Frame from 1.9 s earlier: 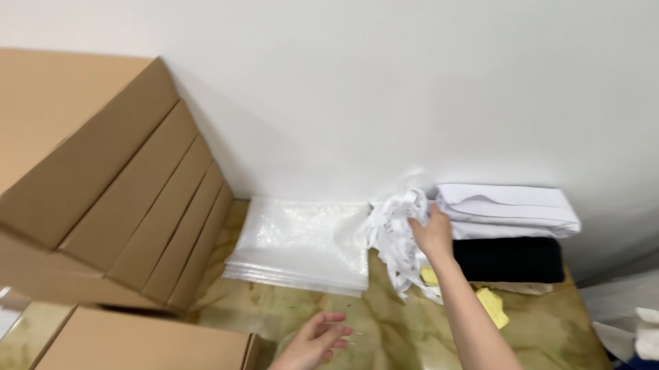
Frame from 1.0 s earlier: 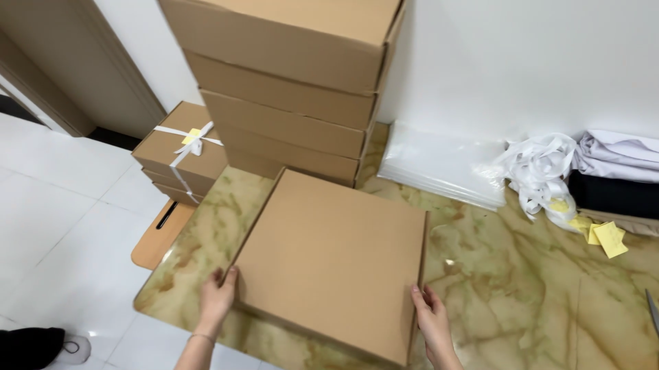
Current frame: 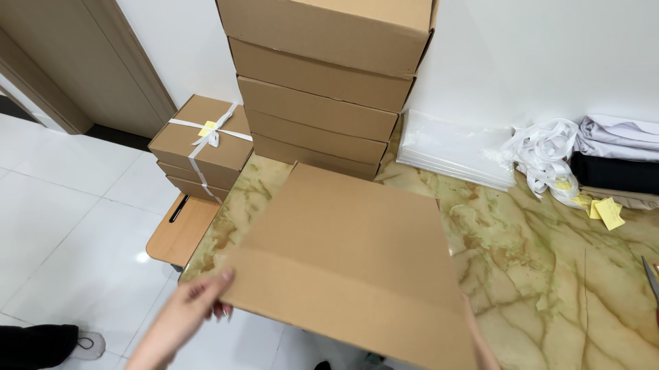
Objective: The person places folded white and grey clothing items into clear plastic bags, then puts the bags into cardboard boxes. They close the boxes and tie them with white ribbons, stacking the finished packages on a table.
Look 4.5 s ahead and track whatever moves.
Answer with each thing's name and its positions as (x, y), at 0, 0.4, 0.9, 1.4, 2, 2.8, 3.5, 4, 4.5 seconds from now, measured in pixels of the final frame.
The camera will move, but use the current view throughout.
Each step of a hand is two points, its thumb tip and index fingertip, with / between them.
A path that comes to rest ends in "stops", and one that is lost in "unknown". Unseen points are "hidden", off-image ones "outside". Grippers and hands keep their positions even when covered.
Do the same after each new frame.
plain brown cardboard box: (348, 262) (339, 214) (345, 190) stops
clear plastic zip bag: hidden (324, 281) (321, 280) (331, 275) (579, 332) (507, 245) (529, 252) (531, 279) (546, 278)
folded cream-white garment: hidden (314, 287) (319, 296) (322, 285) (597, 362) (530, 199) stops
left hand: (229, 272)/(228, 302) (245, 79)/(254, 79) (308, 253)/(308, 244) (284, 253)/(250, 200) (473, 240)/(473, 238) (461, 221)/(435, 215) (504, 270)/(504, 264) (461, 346)/(469, 338) (502, 329)/(500, 331)
right hand: (438, 291)/(432, 290) (416, 296)/(419, 288) (383, 254)/(389, 232) (370, 266)/(370, 266) outside (593, 254)/(597, 251) (643, 324)/(652, 323) outside (501, 340)/(506, 339)

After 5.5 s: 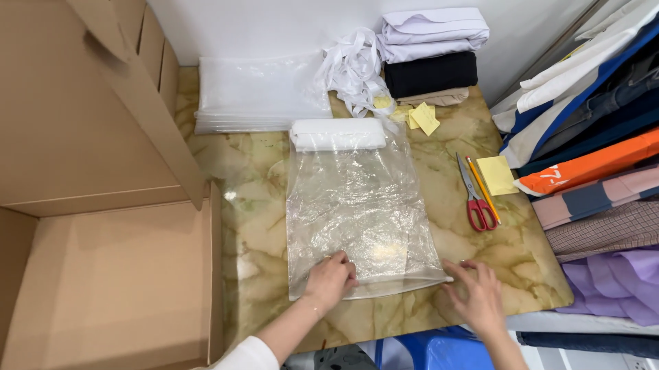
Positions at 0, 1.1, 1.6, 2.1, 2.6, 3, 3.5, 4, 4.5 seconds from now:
clear plastic zip bag: (355, 211) (368, 188) (355, 233) (324, 225) (331, 217) (343, 126) (343, 126) (333, 144) (332, 184)
folded cream-white garment: (339, 135) (341, 149) (373, 273) outside (445, 219) (447, 35) (430, 25) (437, 17) (437, 17)
left hand: (358, 283)/(351, 282) (302, 225)/(286, 224) (296, 218)/(300, 215) (266, 199)/(265, 198) (331, 194)/(320, 171) (352, 182)/(348, 167) (319, 206)/(314, 195) (302, 152)/(289, 135) (285, 212)/(268, 191)
right hand: (445, 288)/(445, 263) (346, 146)/(348, 150) (381, 254)/(376, 264) outside (461, 206)/(448, 204) (471, 27)/(462, 30) (442, 30)/(449, 43) (334, 150)/(333, 130) (375, 190)/(373, 169)

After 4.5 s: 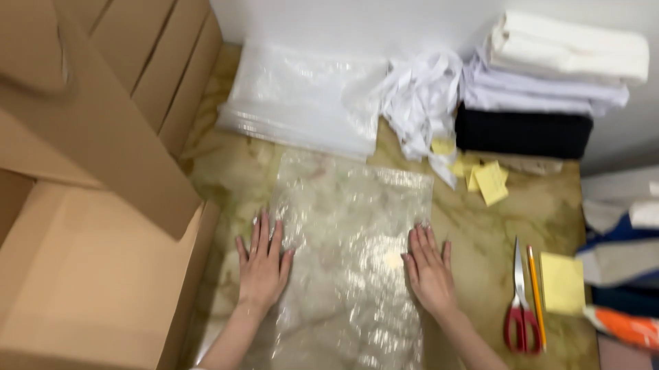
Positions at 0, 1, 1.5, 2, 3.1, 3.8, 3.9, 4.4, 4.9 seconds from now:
clear plastic zip bag: (350, 267) (326, 324) (337, 332) (347, 335) outside (333, 254) (334, 250) (331, 259) (327, 264)
left hand: (291, 250)/(279, 220) outside outside outside outside (268, 192)/(265, 200) (268, 194)/(262, 194) (323, 287)/(315, 252) (285, 274)/(272, 244)
right hand: (406, 257)/(412, 229) outside outside outside outside (415, 226)/(417, 230) (414, 224)/(415, 229) (390, 238)/(418, 217) (396, 293)/(408, 269)

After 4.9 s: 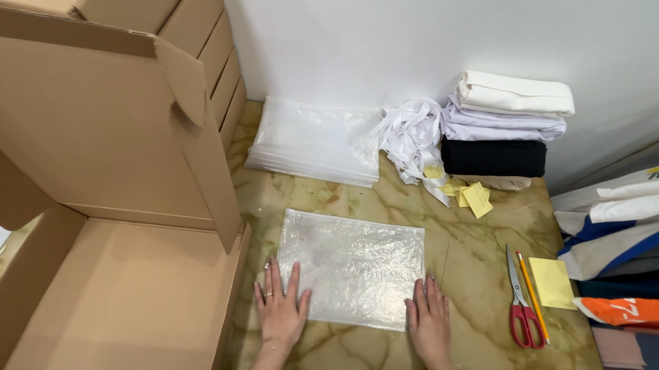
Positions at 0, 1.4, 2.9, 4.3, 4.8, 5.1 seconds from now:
plain brown cardboard box: (124, 221) (124, 221) (124, 221) (135, 303) (176, 313) (189, 305)
clear plastic zip bag: (350, 270) (323, 144) stops
left hand: (309, 289)/(296, 262) (293, 125)/(270, 110) outside unknown
right hand: (409, 302)/(417, 278) (374, 147)/(381, 144) (243, 189)/(278, 177) outside outside outside

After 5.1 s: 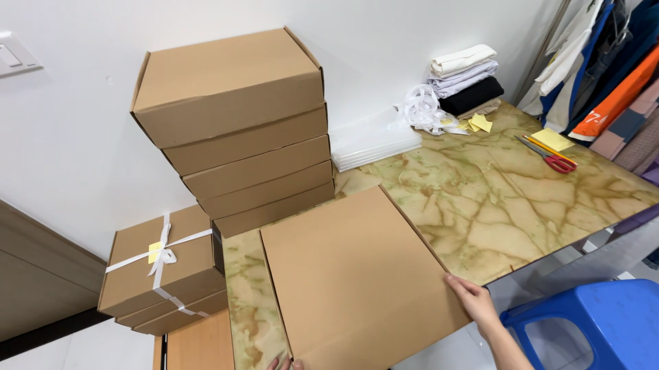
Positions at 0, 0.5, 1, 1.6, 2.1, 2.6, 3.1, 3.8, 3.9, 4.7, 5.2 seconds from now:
plain brown cardboard box: (355, 283) (344, 238) (315, 194) (316, 201) (361, 238) (351, 270) (291, 100) (260, 66) (260, 64) (253, 52) (253, 52)
right hand: (447, 277)/(446, 278) (470, 191)/(441, 179) (391, 130)/(387, 123) (382, 122)/(374, 130) (447, 218)/(451, 205) (443, 288)/(443, 283) (420, 151)/(407, 139) (307, 45)/(320, 43) (317, 53)/(320, 55) (229, 268)/(232, 254) (211, 256)/(236, 261)

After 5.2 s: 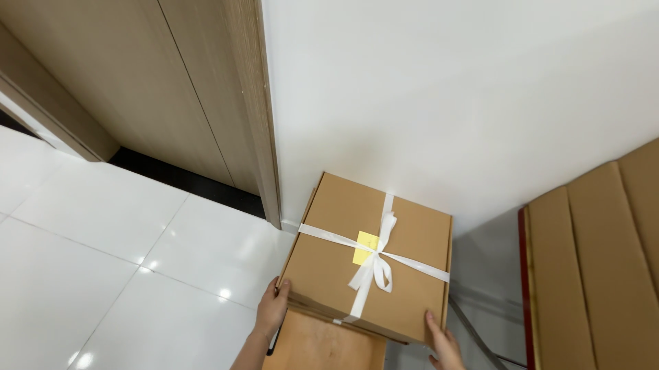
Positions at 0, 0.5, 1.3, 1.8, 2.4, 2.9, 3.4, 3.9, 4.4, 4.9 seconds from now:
cardboard box tied with white ribbon: (371, 255) (365, 253) outside outside outside outside outside stops
yellow sticky note: (366, 248) (356, 237) outside outside outside outside outside outside outside outside
left hand: (287, 279)/(277, 276) (267, 274)/(263, 283) outside unknown
right hand: (429, 312)/(438, 326) (446, 309)/(450, 321) outside outside outside outside outside outside outside outside

